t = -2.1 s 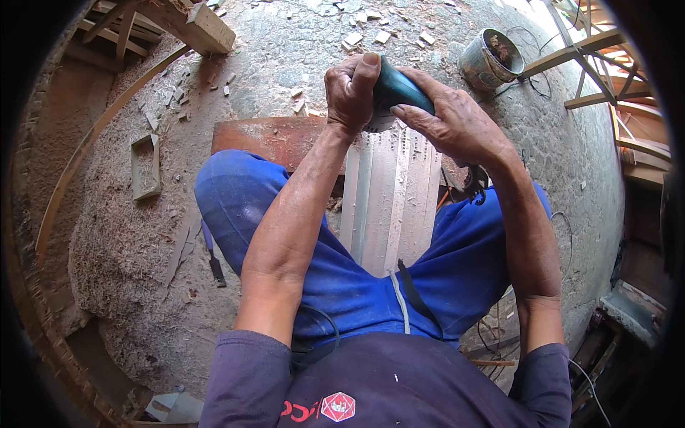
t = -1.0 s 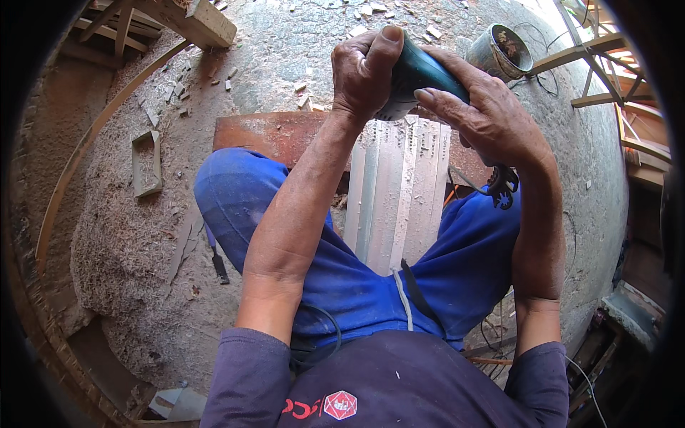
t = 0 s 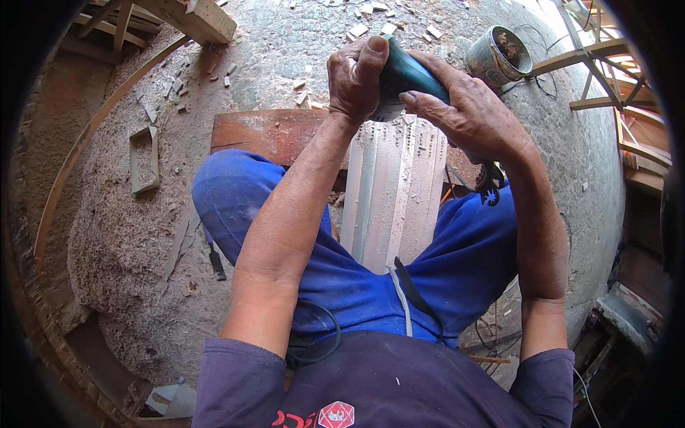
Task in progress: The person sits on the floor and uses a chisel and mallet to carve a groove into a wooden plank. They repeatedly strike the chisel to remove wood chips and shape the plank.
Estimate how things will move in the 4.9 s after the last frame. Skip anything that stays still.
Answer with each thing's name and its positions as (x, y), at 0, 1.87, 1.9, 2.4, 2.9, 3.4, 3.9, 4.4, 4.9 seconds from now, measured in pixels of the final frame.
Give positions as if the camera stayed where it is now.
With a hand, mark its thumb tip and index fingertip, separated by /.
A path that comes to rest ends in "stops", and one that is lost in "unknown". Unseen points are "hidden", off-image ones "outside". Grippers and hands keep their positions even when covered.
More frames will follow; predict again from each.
teal electric drill: (402, 75) (421, 79) (420, 79) (442, 40) (425, 51) (416, 64) (415, 66) (413, 67) (408, 67)
left hand: (379, 39)/(384, 61) (402, 32)/(404, 55) (400, 33)/(403, 56) (383, 123)/(362, 94) (372, 13)/(378, 20) (391, 19)/(401, 49) (389, 22)/(397, 51) (386, 24)/(394, 53) (375, 24)/(386, 55)
right hand: (404, 100)/(409, 55) (428, 101)/(433, 64) (427, 102)/(431, 65) (458, 55)/(473, 20) (453, 66)/(456, 29) (431, 83)/(436, 53) (427, 84)/(430, 53) (422, 85)/(426, 53) (411, 84)/(419, 47)

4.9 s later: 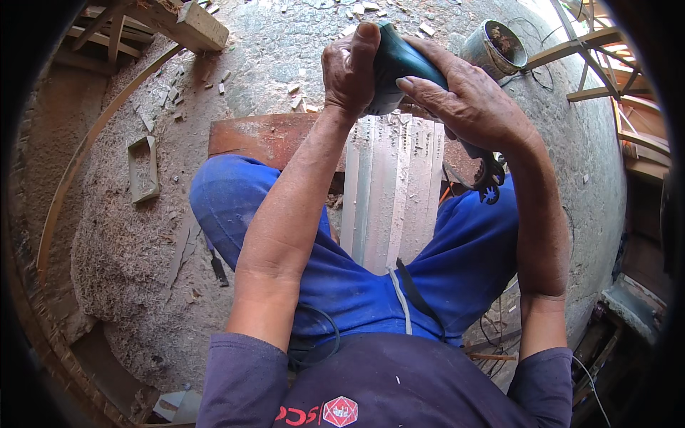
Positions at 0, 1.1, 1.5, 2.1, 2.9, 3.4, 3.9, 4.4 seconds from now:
teal electric drill: (398, 66) (390, 82) (384, 79) (472, 100) (555, 190) (529, 271) (497, 349) (523, 345)
left hand: (363, 24)/(377, 55) (355, 48)/(363, 74) (348, 51)/(357, 77) (473, 63)/(448, 28) (423, 177)/(436, 150) (385, 160)/(388, 133) (378, 95)/(361, 84) (380, 83)/(363, 80)
right hand: (402, 83)/(409, 45) (391, 101)/(395, 58) (389, 99)/(391, 59) (475, 185)/(481, 74) (535, 216)/(549, 188) (507, 279)/(527, 267) (473, 354)/(494, 348) (492, 350)/(516, 350)

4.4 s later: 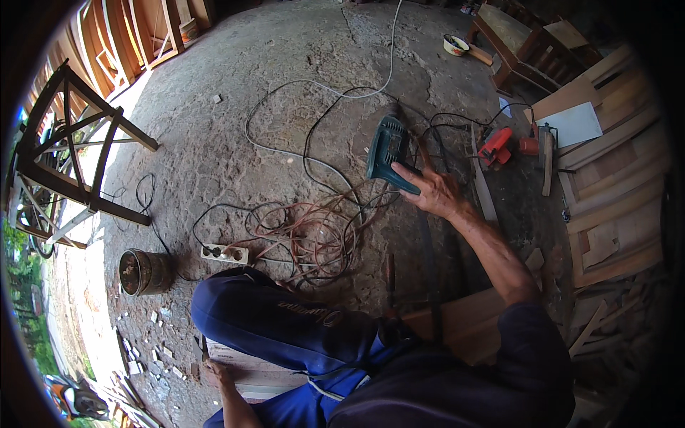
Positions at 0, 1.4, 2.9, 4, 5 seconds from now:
paint-stained bucket: (146, 273) (146, 273) (137, 278) (214, 391) (218, 395)
left hand: (205, 356)/(209, 361) (245, 339)/(227, 341) (250, 334)/(229, 334) outside outside
right hand: (408, 193)/(397, 165) (454, 152)/(455, 135) (136, 270)/(134, 261) (221, 381)/(212, 377) (231, 396)/(208, 376)

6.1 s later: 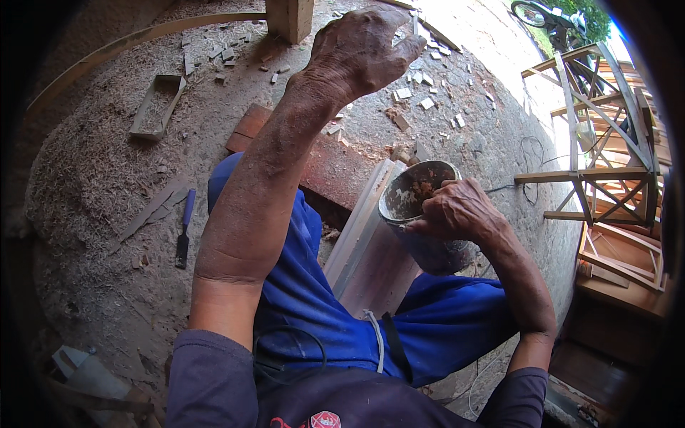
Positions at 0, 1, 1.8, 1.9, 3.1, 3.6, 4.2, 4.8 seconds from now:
paint-stained bucket: (426, 215) (446, 228) (465, 243) (466, 245) (471, 252) (469, 246) (459, 239) (448, 226)
left hand: (420, 38)/(408, 19) (433, 45)/(418, 25) (449, 54)/(430, 35) (453, 55)/(433, 37) (472, 67)/(460, 52) (470, 68)/(458, 53) (466, 67)/(452, 51) (465, 66)/(449, 51)
right hand: (414, 232)/(446, 222) (435, 236)/(465, 232) (448, 249)/(474, 247) (449, 250)/(475, 249) (463, 260)/(488, 259) (458, 252)/(484, 252) (447, 249)/(473, 247) (433, 238)/(461, 234)

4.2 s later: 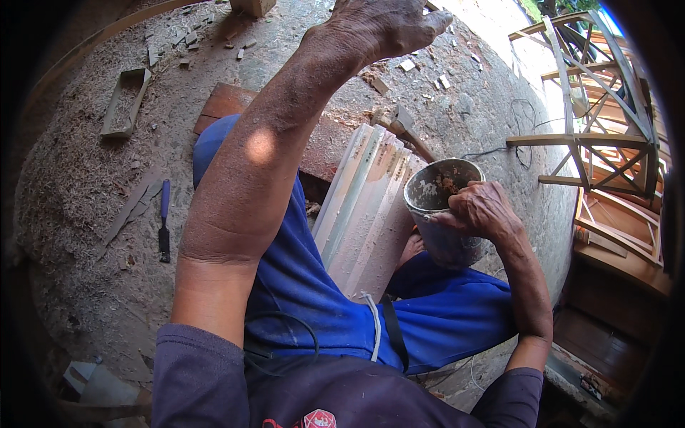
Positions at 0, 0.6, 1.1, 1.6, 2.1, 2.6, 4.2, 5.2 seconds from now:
paint-stained bucket: (445, 212) (431, 197) (421, 187) (411, 179) (466, 146) (478, 119) (473, 109) (473, 109)
wooden-handled hatchet: (414, 136) (414, 136) (414, 136) (414, 136) (414, 136) (414, 136) (414, 131) (507, 127)
chisel with mushroomed wooden handle: (391, 124) (391, 124) (391, 124) (391, 124) (391, 124) (391, 124) (391, 124) outside
left hand: (443, 14)/outside (441, 13)/outside (423, 5)/outside (412, 2)/outside (388, 1)/outside (406, 14)/outside (404, 34)/(398, 3) (583, 86)/(566, 55)
right hand: (437, 219)/(465, 215) (420, 208)/(452, 201) (405, 198)/(440, 188) (398, 191)/(433, 182) (481, 128)/(507, 145) (504, 114)/(501, 124) (412, 154)/(412, 148) (504, 143)/(502, 124)

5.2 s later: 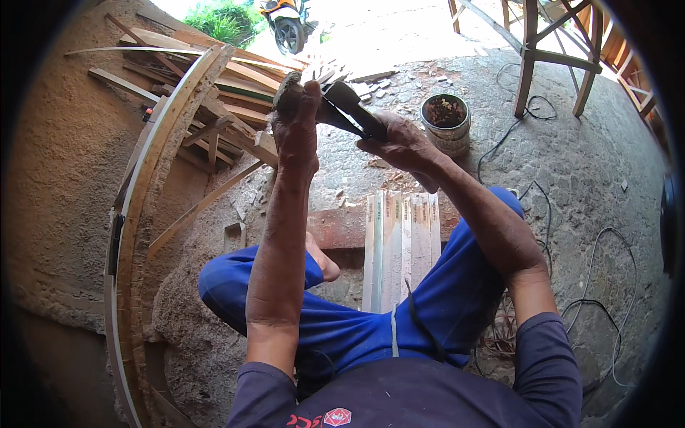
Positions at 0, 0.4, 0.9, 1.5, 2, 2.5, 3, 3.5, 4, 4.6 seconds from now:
wooden-handled hatchet: (375, 128) (435, 115) (424, 105) (382, 111) (363, 140) (375, 140) (467, 153) (394, 146) (373, 148) (371, 152)
chisel with mushroomed wooden handle: (312, 107) (303, 120) (346, 165) (358, 177) (379, 179) (382, 185) (358, 193) (379, 184) (384, 180) (371, 180)
left hand: (311, 89)/(308, 84) (316, 97)/(313, 98) (345, 140)/(341, 136) (346, 159)/(339, 151) (363, 168)/(356, 163) (370, 163)/(361, 166) (373, 157)/(362, 154) (369, 169)/(363, 172) (367, 169)/(359, 173) (358, 169)/(355, 174)
right hand: (358, 144)/(365, 133) (416, 116)/(419, 120) (479, 116)/(481, 128) (458, 126)/(458, 134) (444, 144)/(440, 150) (429, 158)/(432, 154) (459, 179)/(476, 169) (461, 171)/(467, 153) (446, 171)/(453, 153) (440, 173)/(446, 157)

